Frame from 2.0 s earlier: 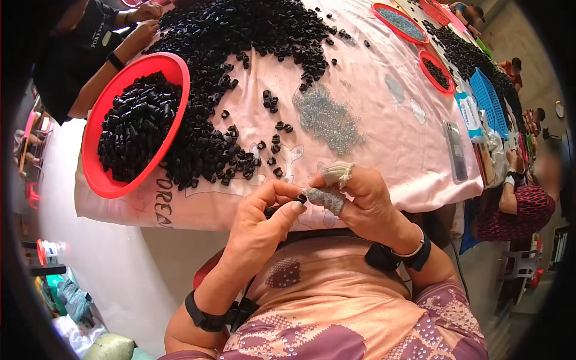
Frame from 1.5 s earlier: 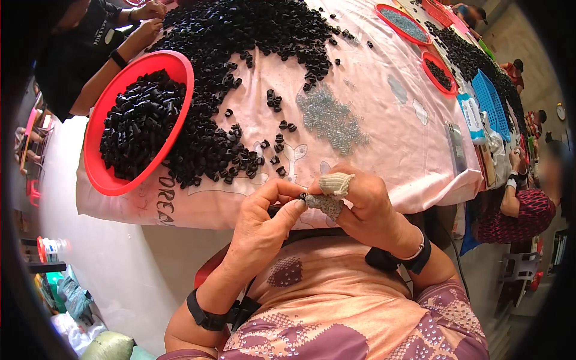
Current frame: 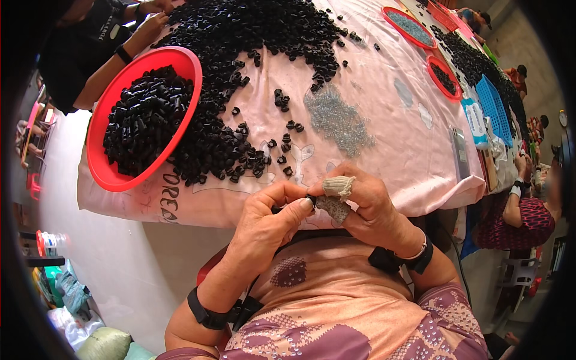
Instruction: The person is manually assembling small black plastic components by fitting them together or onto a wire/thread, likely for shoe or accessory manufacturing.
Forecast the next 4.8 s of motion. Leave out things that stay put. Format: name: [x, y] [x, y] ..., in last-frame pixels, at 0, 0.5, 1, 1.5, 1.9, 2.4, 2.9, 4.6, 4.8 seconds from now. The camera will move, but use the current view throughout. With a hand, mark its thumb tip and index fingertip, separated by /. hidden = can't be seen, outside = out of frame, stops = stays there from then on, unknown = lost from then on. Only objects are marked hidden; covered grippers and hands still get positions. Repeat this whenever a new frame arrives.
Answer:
black plastic clip half: [311, 200] [308, 197] [317, 206] [323, 209] [312, 200] stops
black plastic clip half: [272, 143] [272, 143] [272, 143] [300, 159] [325, 173] [321, 190] [317, 191] stops
left hand: [307, 202]/[310, 196] [306, 196]/[308, 194] [317, 207]/[321, 204] [322, 212]/[325, 214] [311, 202]/[314, 201] [310, 203]/[311, 197] [312, 204]/[310, 198] [306, 196]/[310, 194] [308, 196]/[313, 196]
right hand: [333, 204]/[315, 189] [331, 201]/[316, 187] [323, 179]/[316, 164] [287, 137]/[275, 130] [324, 179]/[328, 169] [328, 199]/[321, 184] [326, 198]/[319, 184] [312, 230]/[316, 195] [315, 219]/[321, 195]

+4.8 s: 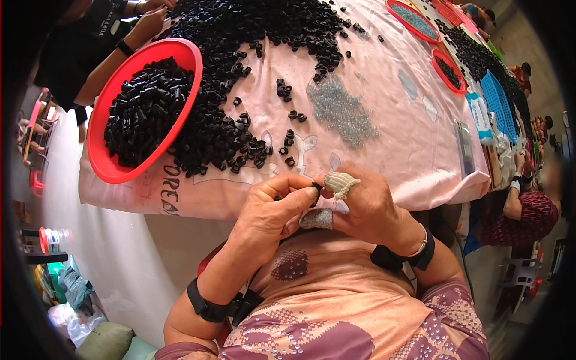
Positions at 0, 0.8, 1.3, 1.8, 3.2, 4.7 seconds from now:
black plastic clip half: [315, 193] [317, 196] [320, 194] [322, 196] [321, 205] [325, 205]
black plastic clip half: [317, 186] [319, 193] [322, 192] [324, 194] [322, 200] [327, 203]
left hand: [310, 188]/[316, 188] [314, 202]/[316, 200] [318, 193]/[323, 195] [320, 199]/[322, 202] [317, 205]/[315, 210] [321, 198]/[322, 208]
right hand: [317, 212]/[323, 187] [326, 209]/[330, 194] [322, 212]/[331, 189] [323, 214]/[342, 199] [324, 219]/[340, 205] [324, 219]/[344, 204]

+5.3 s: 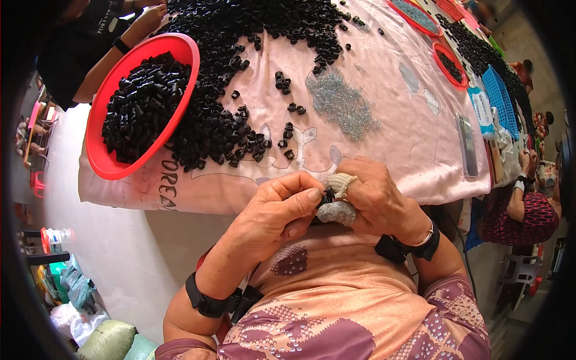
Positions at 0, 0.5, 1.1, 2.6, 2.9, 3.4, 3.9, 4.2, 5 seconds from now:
black plastic clip half: [324, 195] [317, 192] [317, 194] [315, 188] [317, 190] [320, 191] [320, 191] [320, 189] [316, 185]
black plastic clip half: [329, 193] [338, 185] [359, 151] [334, 170] [329, 178] [326, 180] [326, 181] [323, 184] [320, 179]
right hand: [326, 212]/[336, 193] [338, 200]/[349, 190] [371, 146]/[376, 137] [344, 179]/[340, 164] [339, 187]/[332, 174] [335, 187]/[331, 172] [333, 190]/[332, 177] [328, 193]/[330, 179] [328, 191]/[326, 177]

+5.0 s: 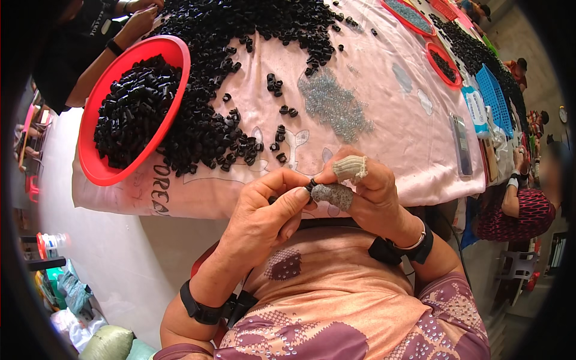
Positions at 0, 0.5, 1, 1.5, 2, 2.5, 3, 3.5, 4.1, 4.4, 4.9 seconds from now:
black plastic clip half: [310, 189] [313, 191] [310, 192] [317, 199] [320, 203] [322, 206] [319, 198] [229, 158] hidden hidden hidden
black plastic clip half: [313, 183] [314, 187] [312, 188] [318, 197] [322, 199] [324, 201] [321, 196] [232, 156] hidden hidden hidden
left hand: [305, 188]/[312, 188] [310, 189]/[315, 189] [307, 193]/[311, 188] [311, 202]/[313, 199] [315, 203]/[320, 209] [312, 197]/[319, 208] [313, 192]/[313, 206] [216, 155]/[234, 146] [60, 90]/[86, 75] [101, 104]/[173, 74] [212, 143]/[244, 167]
right hand: [321, 194]/[319, 181] [321, 201]/[320, 183] [318, 212]/[319, 183] [321, 217]/[329, 193] [323, 213]/[337, 195] [319, 218]/[339, 203] [312, 215]/[335, 203] [304, 230]/[305, 223] [307, 233]/[304, 224] [310, 235]/[302, 225] [313, 189]/[309, 175]

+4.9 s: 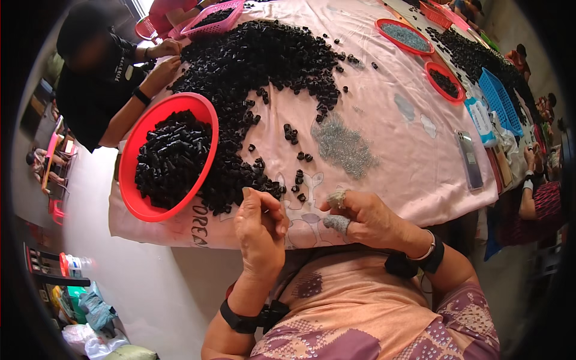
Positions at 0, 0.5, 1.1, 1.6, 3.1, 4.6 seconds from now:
black plastic clip half: hidden hidden hidden hidden [330, 220] [306, 212]
left hand: [243, 189]/[270, 207] [308, 201]/[319, 225] [342, 227]/[335, 230] [328, 218]/[325, 207] [322, 213]/[328, 210] [297, 194]/[315, 208]
right hand: [329, 221]/[325, 210] [299, 125]/[299, 117] [307, 145]/[299, 140] [300, 154]/[289, 149] [339, 223]/[334, 195] [363, 174]/[357, 161]

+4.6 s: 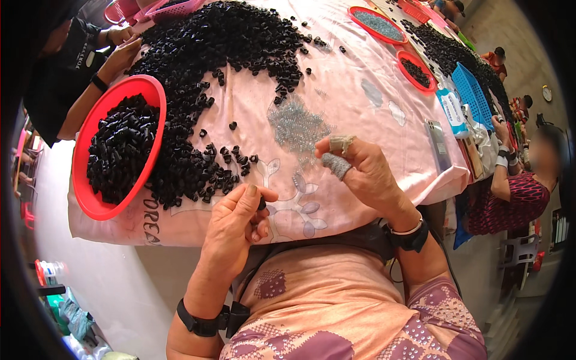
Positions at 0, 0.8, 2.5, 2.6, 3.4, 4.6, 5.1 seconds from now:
black plastic clip half: [262, 203] [264, 201] [281, 205] [281, 205] [296, 221] [276, 203] [282, 205]
black plastic clip half: [254, 159] [254, 159] [254, 159] [254, 159] hidden [290, 196] [289, 198]
small metal spring: [316, 153] hidden [284, 204] [283, 204] [296, 219] [276, 202] hidden
left hand: [251, 183]/[272, 198] [253, 185]/[276, 195] [287, 213]/[288, 207] [287, 213]/[288, 207] [301, 229]/[306, 225] [279, 208]/[287, 200] [282, 209]/[284, 202]
right hand: [326, 161]/[319, 147] [309, 192]/[303, 184] [306, 209]/[288, 200] [305, 209]/[287, 200] [277, 160]/[264, 152] [298, 199]/[290, 189] [299, 204]/[293, 193]

